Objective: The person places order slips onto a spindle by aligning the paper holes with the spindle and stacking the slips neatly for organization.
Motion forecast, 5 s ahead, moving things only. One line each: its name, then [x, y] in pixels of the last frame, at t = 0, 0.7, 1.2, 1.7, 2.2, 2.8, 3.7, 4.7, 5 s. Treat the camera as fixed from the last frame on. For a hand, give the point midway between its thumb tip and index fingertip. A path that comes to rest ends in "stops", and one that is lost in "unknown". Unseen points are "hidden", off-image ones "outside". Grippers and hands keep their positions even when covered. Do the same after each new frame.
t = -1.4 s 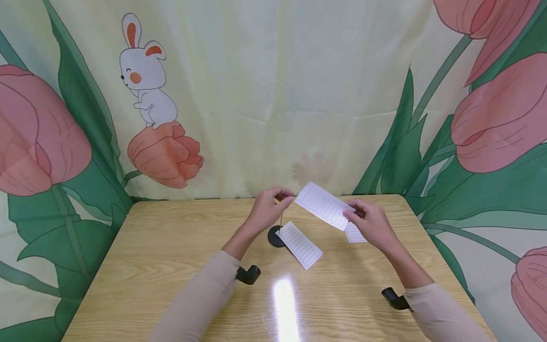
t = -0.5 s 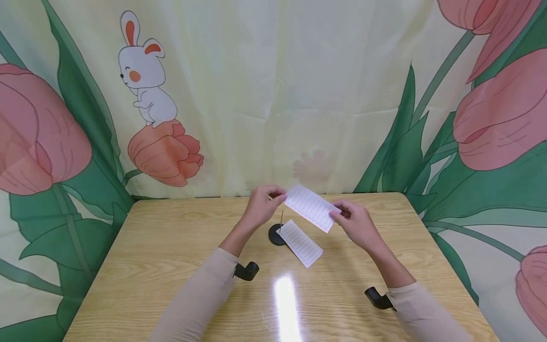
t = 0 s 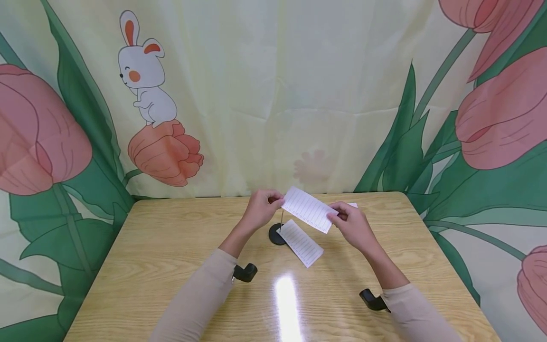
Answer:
white lined order slip: [309, 209] [309, 211] [308, 213] [308, 215] [307, 219] [303, 226] [300, 237] [299, 242] [299, 243]
left hand: [287, 201] [287, 205] [287, 207] [287, 208] [286, 210] [285, 215] [283, 225] stops
right hand: [331, 213] [330, 215] [330, 216] [329, 219] [327, 222] [322, 233] [318, 242] stops

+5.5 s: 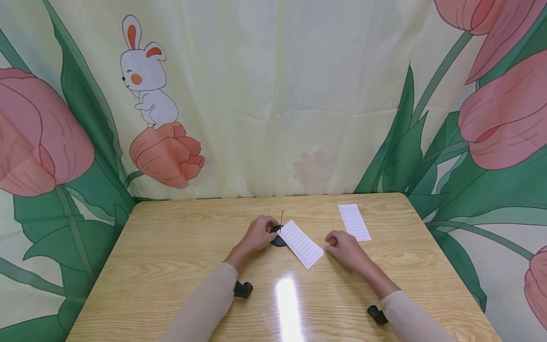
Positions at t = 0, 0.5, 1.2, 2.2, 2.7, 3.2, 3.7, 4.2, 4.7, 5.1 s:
white lined order slip: [354, 222] [354, 222] [353, 222] [353, 223] [350, 222] [351, 222] [353, 221] [355, 217] [352, 211] [352, 204]
right hand: [330, 245] [350, 234] [369, 231] [373, 235] [372, 237] [371, 234] [374, 229] [379, 223] [377, 217] [378, 210]

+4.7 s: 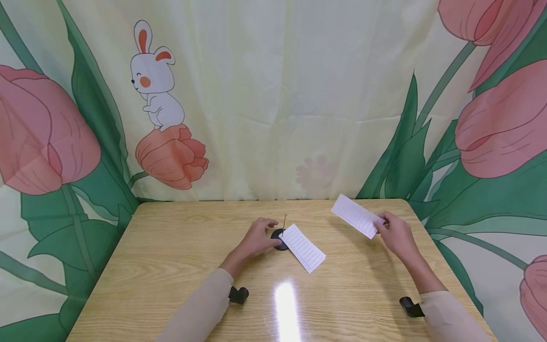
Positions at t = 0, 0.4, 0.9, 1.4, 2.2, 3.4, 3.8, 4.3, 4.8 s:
white lined order slip: [357, 216] [357, 208] [349, 203] [340, 200] [325, 203] [313, 214] stops
left hand: [283, 233] [281, 225] [284, 211] [293, 202] [301, 197] [291, 207] stops
right hand: [380, 223] [380, 215] [375, 208] [366, 205] [350, 210] [335, 219] stops

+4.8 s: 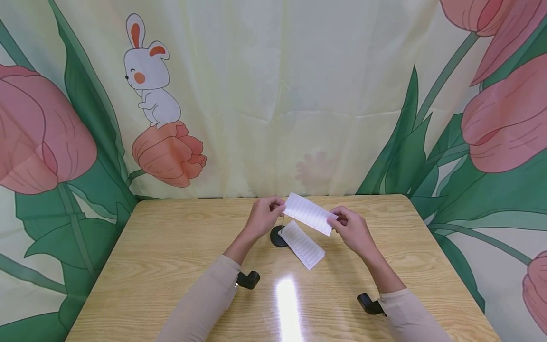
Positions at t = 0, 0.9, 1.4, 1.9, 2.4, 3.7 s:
white lined order slip: [309, 214] [308, 217] [306, 225] [304, 232] [302, 238] [301, 244]
left hand: [287, 208] [287, 211] [286, 216] [286, 221] [285, 226] [284, 231]
right hand: [332, 219] [330, 224] [325, 233] [323, 242] [319, 247] [318, 251]

